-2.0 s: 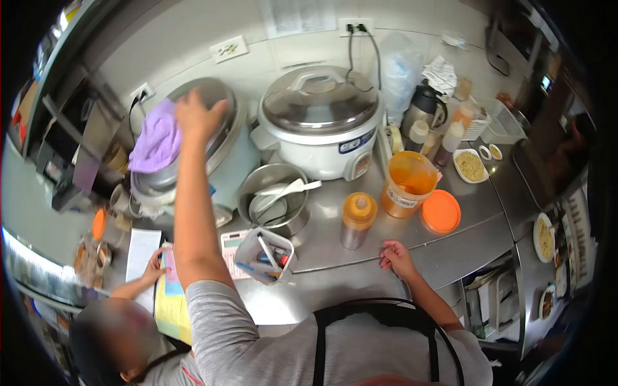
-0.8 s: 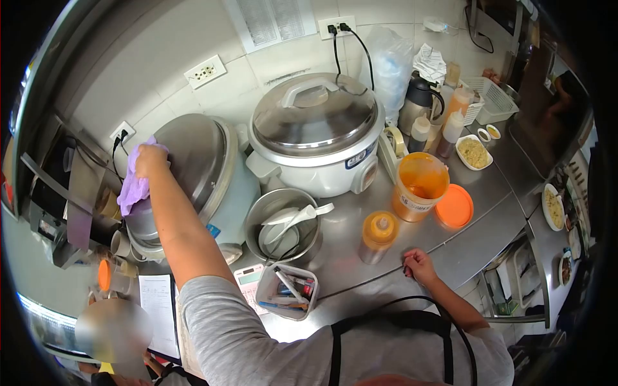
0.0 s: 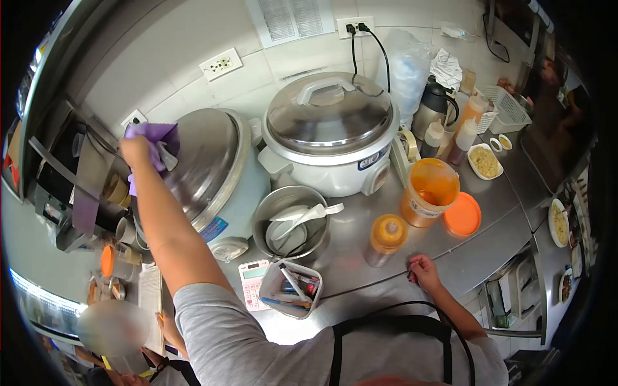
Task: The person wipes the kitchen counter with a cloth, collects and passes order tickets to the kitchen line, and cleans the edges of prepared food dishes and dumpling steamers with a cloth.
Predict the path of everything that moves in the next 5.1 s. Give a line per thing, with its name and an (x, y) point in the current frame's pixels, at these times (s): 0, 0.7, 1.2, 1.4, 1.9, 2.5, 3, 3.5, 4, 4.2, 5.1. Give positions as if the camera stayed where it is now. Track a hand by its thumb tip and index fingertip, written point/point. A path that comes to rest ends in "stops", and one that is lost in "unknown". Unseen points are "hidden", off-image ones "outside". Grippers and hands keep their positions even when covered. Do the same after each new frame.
purple cloth: (156, 147) (288, 79) (447, 292) (423, 297) (425, 306) (402, 281) (404, 280) (400, 278) (403, 283) (406, 280) (396, 281)
yellow-capped squeeze bottle of red sauce: (385, 240) (385, 240) (385, 240) (385, 240) (385, 240) (385, 240) hidden hidden hidden hidden (382, 227)
right hand: (412, 264)/(412, 262) (438, 252)/(436, 247) (470, 265)/(470, 256) (465, 284)/(463, 272) (423, 288)/(418, 274) (438, 228)/(435, 215) (397, 207)/(387, 207) (394, 217)/(394, 204) (387, 227)/(387, 213) (392, 228)/(390, 214) (382, 261)/(404, 228)

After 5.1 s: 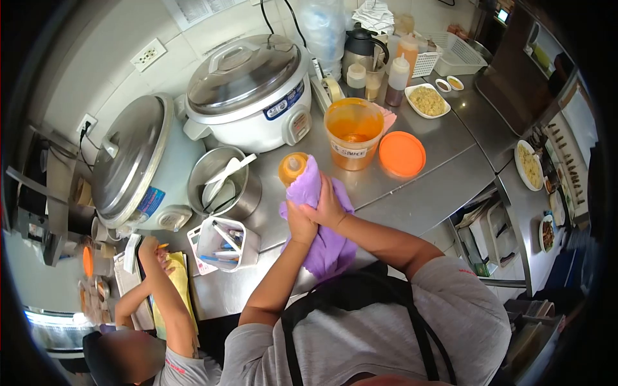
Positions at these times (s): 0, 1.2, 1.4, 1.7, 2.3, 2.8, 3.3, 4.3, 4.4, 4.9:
purple cloth: (323, 227) (317, 202) (314, 204) (316, 203) (308, 206) (309, 208) (320, 200) (313, 205) stops
left hand: (317, 202)/(302, 189) (280, 170)/(268, 159) (310, 193)/(273, 152) (310, 187)/(284, 143) (314, 175)/(278, 152) (315, 194)/(308, 177) (301, 190)/(270, 154) (296, 168)/(284, 153) (288, 168)/(284, 156) (282, 167)/(290, 155)
right hand: (303, 207)/(319, 171) (344, 147)/(333, 133) (309, 173)/(288, 150) (296, 175)/(278, 151) (285, 167)/(284, 139) (306, 191)/(318, 161) (338, 148)/(319, 142) (325, 167)/(317, 166) (326, 170)/(319, 170) (308, 140)/(293, 148)

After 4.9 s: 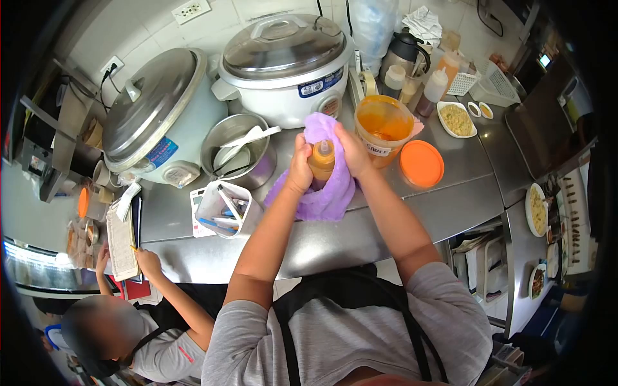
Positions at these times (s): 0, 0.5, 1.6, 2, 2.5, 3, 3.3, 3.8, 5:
purple cloth: (323, 191) (338, 182) (316, 191) (337, 187) (298, 195) (306, 189) stops
yellow-capped squeeze bottle of red sauce: (322, 162) (324, 159) (324, 159) (310, 162) (276, 138) (320, 54) (489, 44) (487, 41) (464, 51)
left hand: (308, 145)/(317, 137) (340, 171)/(308, 143) (338, 180)/(314, 145) (329, 179)/(297, 140) (274, 134)/(238, 107) (297, 1)/outside (499, 7)/outside (495, 32)/(483, 19) unknown
right hand: (340, 125)/(323, 130) (348, 168)/(335, 158) (326, 149)/(326, 147) (335, 164)/(318, 165) (322, 151)/(297, 150) (386, 191)/(384, 193) (490, 157)/(486, 154) (506, 142)/(504, 140) (499, 130)/(499, 130)

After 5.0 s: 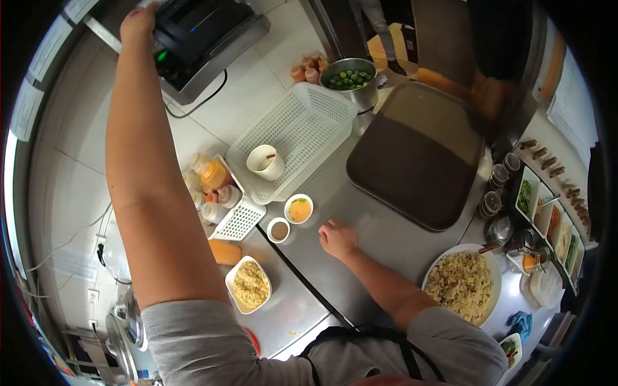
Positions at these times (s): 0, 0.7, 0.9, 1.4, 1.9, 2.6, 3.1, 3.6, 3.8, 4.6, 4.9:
white paper order ticket: hidden (163, 189) (127, 198) hidden hidden hidden hidden hidden hidden hidden hidden
white paper order ticket: hidden (178, 142) (162, 133) (196, 230) (197, 284) outside hidden hidden hidden hidden hidden
white paper order ticket: hidden (207, 138) (216, 115) (231, 219) (226, 283) outside hidden hidden hidden hidden hidden
left hand: (151, 4)/(145, 10) (198, 214)/(195, 211) (118, 214)/(115, 204) unknown
right hand: (325, 233)/(325, 233) (220, 134)/(225, 134) (249, 107)/(241, 115) (252, 209)/(249, 214) (237, 276)/(238, 276) outside unknown

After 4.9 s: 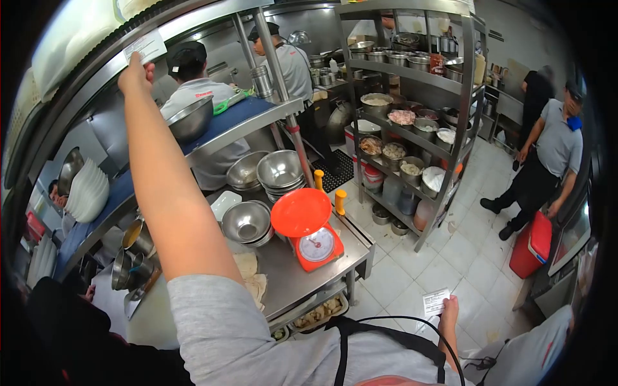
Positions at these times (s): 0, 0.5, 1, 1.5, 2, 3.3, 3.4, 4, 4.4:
white paper order ticket: (436, 302) (491, 233) (504, 177) (503, 125) (472, 53) hidden hidden hidden hidden
left hand: (139, 52)/(143, 59) (438, 202)/(442, 208) (499, 170)/(497, 165) (469, 94)/(460, 88) (467, 96)/(455, 93) (464, 110)/(460, 108) (470, 128)/(463, 124) (482, 326)/(478, 336) (494, 280)/(495, 279)
right hand: (445, 301)/(446, 299) (500, 233)/(496, 229) (511, 181)/(509, 177) (508, 129)/(506, 125) (475, 55)/(474, 51) (507, 80)/(506, 76) (508, 95)/(508, 92) (457, 172)/(456, 191) (443, 345)/(444, 353)

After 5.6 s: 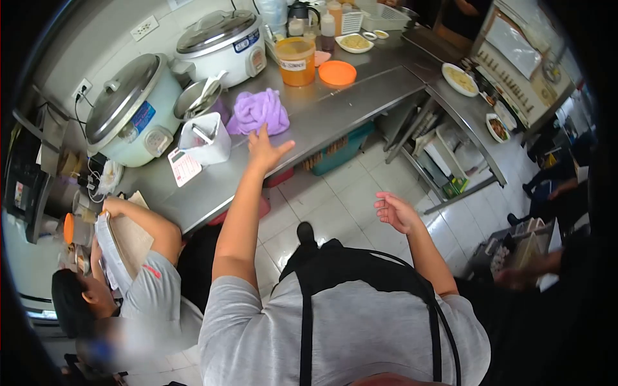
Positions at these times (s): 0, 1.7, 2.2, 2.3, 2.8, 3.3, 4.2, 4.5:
purple cloth: (258, 113) (202, 15) (202, 3) (207, 25) (212, 28) stops
plastic tub of orange sauce: (296, 61) (296, 61) (296, 61) (296, 61) (296, 61) (296, 60) (252, 81) (252, 81)
round orange lid: (337, 73) (337, 73) (337, 73) (337, 73) (337, 73) (338, 78) (287, 154) (282, 146)
small pink cloth: (322, 58) (322, 58) (322, 58) (322, 58) (322, 58) (322, 58) (299, 69) (328, 103)
left hand: (292, 145)/(264, 123) outside outside (187, 22)/(182, 30) (193, 20)/(188, 21) (283, 48)/(278, 57) (272, 133)/(263, 130) (264, 133)/(264, 136)
right hand: (387, 196)/(378, 195) outside outside (227, 11)/(232, 6) (299, 13)/(300, 10) (353, 74)/(355, 74) (300, 79)/(297, 75) (333, 97)/(324, 95)

